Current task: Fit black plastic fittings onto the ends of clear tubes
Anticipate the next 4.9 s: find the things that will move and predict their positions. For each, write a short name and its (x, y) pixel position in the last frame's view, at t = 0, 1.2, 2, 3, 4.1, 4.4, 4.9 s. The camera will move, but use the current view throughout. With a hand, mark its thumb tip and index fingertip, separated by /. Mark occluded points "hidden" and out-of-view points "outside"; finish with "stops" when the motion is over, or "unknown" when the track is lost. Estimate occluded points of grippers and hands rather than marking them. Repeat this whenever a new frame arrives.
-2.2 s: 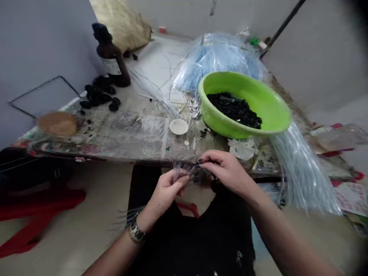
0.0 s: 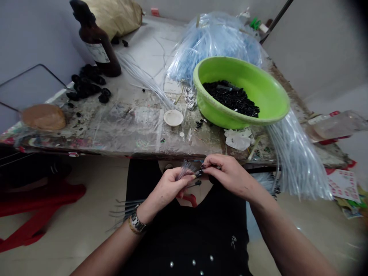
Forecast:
right hand: (205, 169)/(208, 173) (205, 171)/(207, 176) (209, 175)/(210, 181) (207, 173)/(209, 179) (209, 171)/(209, 174) (206, 172)/(206, 176) (207, 172)/(208, 178)

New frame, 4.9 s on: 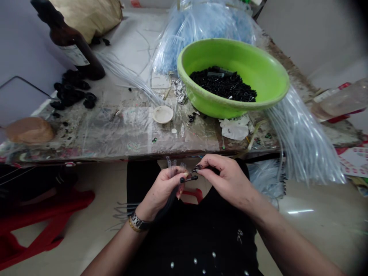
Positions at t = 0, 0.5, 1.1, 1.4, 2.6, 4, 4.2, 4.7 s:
bundle of clear tubes: (175, 171) (176, 173) (181, 177) (181, 176) (183, 177) (175, 178) (170, 177) (174, 179)
small black plastic fittings: (198, 167) (200, 170) (202, 177) (203, 175) (201, 179) (192, 174) (193, 174) (190, 168)
left hand: (188, 174)/(188, 177) (191, 177)/(191, 180) (194, 182)/(193, 188) (192, 183)/(193, 186) (194, 183)/(197, 185) (189, 181)/(189, 181) (183, 181)/(182, 181) (186, 189)/(184, 191)
right hand: (200, 169)/(201, 176) (203, 172)/(206, 179) (205, 176)/(209, 183) (205, 177)/(208, 183) (204, 179)/(203, 185) (189, 180)/(188, 173) (190, 179)/(190, 179) (190, 177)/(186, 167)

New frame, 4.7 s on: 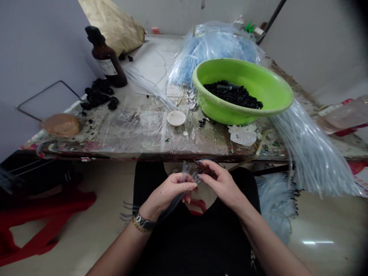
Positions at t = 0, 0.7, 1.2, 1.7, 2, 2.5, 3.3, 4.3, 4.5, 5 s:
bundle of clear tubes: (185, 176) (181, 166) (173, 163) (173, 164) (173, 163) (171, 163) (167, 162) (164, 164) stops
small black plastic fittings: hidden hidden hidden (200, 125) (204, 124) (206, 127) (203, 132) (180, 115) (178, 114) (175, 117)
left hand: (197, 186)/(195, 189) (191, 171)/(192, 174) (186, 165)/(184, 169) (185, 166)/(184, 170) (185, 165)/(184, 168) (184, 163)/(183, 166) (178, 162)/(178, 164) (175, 163)/(176, 166) stops
right hand: (201, 175)/(197, 165) (199, 167)/(198, 170) (210, 129)/(205, 130) (202, 126)/(198, 127) (205, 128)/(202, 126) (206, 130)/(203, 131) (204, 134)/(202, 136) (182, 116)/(181, 120) (180, 116)/(181, 119) (176, 116)/(176, 119)

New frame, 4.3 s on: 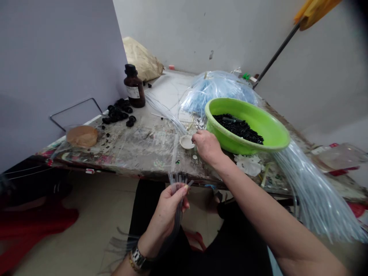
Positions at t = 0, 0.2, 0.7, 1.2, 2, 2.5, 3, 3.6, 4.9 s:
bundle of clear tubes: (177, 186) (176, 187) (176, 186) (175, 184) (184, 190) (187, 192) (191, 196) (192, 198) (194, 198)
small black plastic fittings: (193, 140) (191, 138) (189, 141) (194, 143) (208, 187) (213, 191) (214, 198) (212, 204) (214, 201)
left hand: (189, 187)/(187, 189) (189, 187)/(187, 189) (189, 186)/(187, 190) (188, 185)/(186, 187) (199, 195)/(195, 196) (200, 198)/(199, 199) (204, 202)/(203, 205) (205, 203)/(203, 209) (207, 205)/(206, 206)
right hand: (195, 141)/(194, 143) (194, 140)/(193, 143) (190, 140)/(189, 142) (195, 143)/(193, 147) (213, 188)/(212, 192) (217, 192)/(216, 198) (219, 199)/(219, 207) (217, 203)/(217, 212) (216, 202)/(218, 208)

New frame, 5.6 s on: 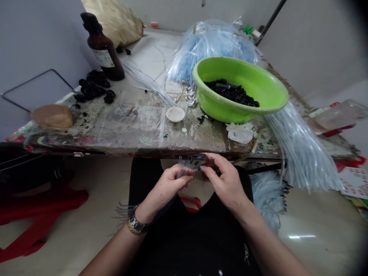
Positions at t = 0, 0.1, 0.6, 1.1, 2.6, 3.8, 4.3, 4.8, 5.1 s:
bundle of clear tubes: (184, 169) (186, 169) (181, 168) (181, 168) (178, 166) (172, 165) (171, 165) stops
small black plastic fittings: hidden hidden hidden hidden (208, 128) (188, 112) (181, 109) (177, 112) (176, 113)
left hand: (193, 177)/(195, 175) (196, 179)/(196, 178) (191, 173)/(190, 173) (192, 172)/(191, 174) (189, 170)/(188, 172) (184, 169)/(183, 169) (181, 168)/(181, 169) stops
right hand: (203, 167)/(200, 156) (200, 169)/(195, 163) (199, 162)/(197, 165) (210, 130)/(210, 121) (210, 129)/(207, 131) (188, 117)/(187, 117) (181, 112)/(177, 113) stops

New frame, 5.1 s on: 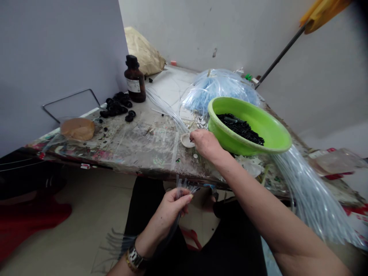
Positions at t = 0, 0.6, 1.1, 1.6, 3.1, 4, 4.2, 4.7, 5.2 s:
bundle of clear tubes: (182, 191) (181, 192) (177, 190) (183, 191) (191, 197) (195, 198) (194, 198) (197, 200) (199, 203)
small black plastic fittings: (191, 139) (189, 138) (195, 147) (208, 185) (214, 195) (215, 197) (217, 197) (217, 203) (215, 211)
left hand: (192, 195)/(191, 197) (192, 196)/(191, 198) (189, 193)/(189, 193) (196, 197)/(196, 197) (201, 202)/(199, 208) (203, 203)/(200, 215) (203, 203)/(200, 216) (206, 208)/(206, 219) (207, 208)/(202, 221)
right hand: (194, 139)/(191, 141) (193, 139)/(191, 141) (199, 148)/(196, 152) (211, 188)/(210, 193) (218, 196)/(221, 205) (216, 201)/(216, 204) (217, 202)/(217, 202) (219, 205)/(217, 209) (217, 211)/(216, 217)

